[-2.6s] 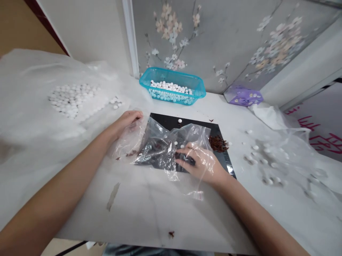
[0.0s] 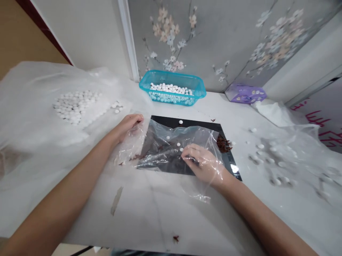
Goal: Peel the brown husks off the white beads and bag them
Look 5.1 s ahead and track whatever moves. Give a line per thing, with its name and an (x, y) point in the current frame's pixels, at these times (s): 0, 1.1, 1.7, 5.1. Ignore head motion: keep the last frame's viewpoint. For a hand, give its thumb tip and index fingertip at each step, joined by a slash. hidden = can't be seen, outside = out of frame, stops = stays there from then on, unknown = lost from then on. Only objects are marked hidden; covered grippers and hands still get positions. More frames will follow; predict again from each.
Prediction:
right hand: (188, 158)/(183, 160) (184, 148)/(179, 148) (181, 146)/(177, 149) (187, 147)/(184, 148)

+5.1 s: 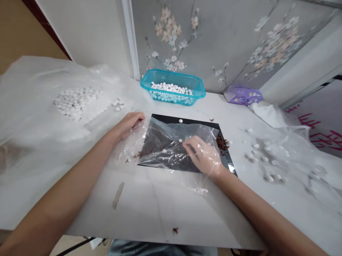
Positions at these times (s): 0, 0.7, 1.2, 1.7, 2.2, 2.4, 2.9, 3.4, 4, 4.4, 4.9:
clear plastic zip bag: (170, 151) (171, 152) (175, 148) (172, 147) (168, 145) (168, 147) (172, 141) (169, 153) (170, 165) (172, 163) (177, 160)
right hand: (186, 145)/(183, 146) (183, 146)/(179, 147) (195, 146)/(195, 145) (222, 151)/(220, 151) (186, 145)/(180, 135) (180, 143)/(174, 135) (181, 135)/(178, 139) (160, 146)/(154, 147) (136, 163)/(134, 158) (139, 162)/(134, 157) (150, 150)/(152, 152)

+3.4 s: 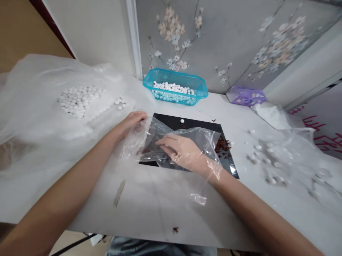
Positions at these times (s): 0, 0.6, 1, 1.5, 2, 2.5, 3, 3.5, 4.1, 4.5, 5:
clear plastic zip bag: (171, 153) (171, 165) (174, 163) (178, 159) (179, 149) (172, 150) (178, 153) (171, 157) (171, 158) (172, 158) (175, 159)
white bead: (182, 121) (182, 121) (182, 121) (182, 121) (182, 121) (182, 121) (186, 113) stops
right hand: (162, 146)/(156, 146) (138, 162)/(136, 157) (140, 161)/(136, 155) (152, 149)/(153, 151) (212, 148)/(209, 150) (209, 149)/(210, 148) (208, 161)/(198, 148) (168, 163)/(166, 163) (166, 152)/(162, 152) (164, 156)/(158, 150) (165, 151)/(162, 155)

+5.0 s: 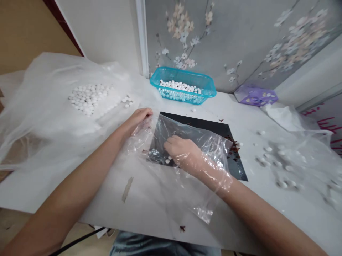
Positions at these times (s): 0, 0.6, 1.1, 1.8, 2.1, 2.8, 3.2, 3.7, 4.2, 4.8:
clear plastic zip bag: (181, 158) (184, 152) (183, 152) (181, 152) (182, 152) (181, 158) (182, 159) (178, 168) (174, 168) (177, 164)
right hand: (171, 149)/(168, 153) (180, 141)/(180, 140) (182, 142)/(183, 141) (231, 149)/(234, 150) (229, 151)/(227, 150) (170, 150)/(161, 147) (157, 147)/(155, 148) (134, 155)/(134, 156) (131, 154)/(130, 162) (149, 135)/(146, 138)

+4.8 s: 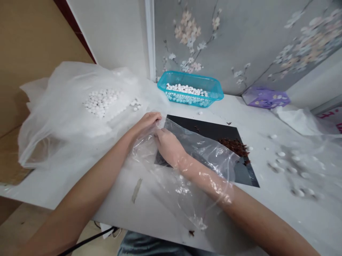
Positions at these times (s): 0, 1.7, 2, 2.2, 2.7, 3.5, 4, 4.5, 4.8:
clear plastic zip bag: (184, 166) hidden (178, 150) (178, 150) (183, 148) hidden (288, 105) (278, 113) (278, 113)
right hand: (158, 136)/(155, 139) (236, 155)/(239, 168) (215, 170)/(217, 176) (216, 170)/(215, 169) (223, 160)/(228, 155) outside (323, 106)/(322, 109) (300, 121)/(312, 116) (214, 183)/(214, 171)

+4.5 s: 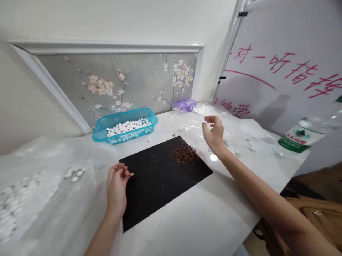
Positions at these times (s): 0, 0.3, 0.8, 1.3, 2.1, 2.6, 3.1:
small brown husk: hidden hidden (179, 236) (164, 167) hidden hidden hidden
white bead: hidden (131, 168) (135, 168) (153, 168) (163, 170) stops
left hand: (124, 169)/(123, 167) (131, 164)/(133, 165) (134, 164)/(137, 166) (155, 168)/(153, 168) (162, 173)/(162, 169) (163, 175)/(164, 171) (161, 173)/(161, 170)
right hand: (204, 122)/(207, 117) (185, 214)/(180, 201) (185, 244)/(185, 240) (167, 167)/(165, 167) (166, 166)/(166, 170) (166, 170)/(166, 171) (172, 153)/(163, 162)

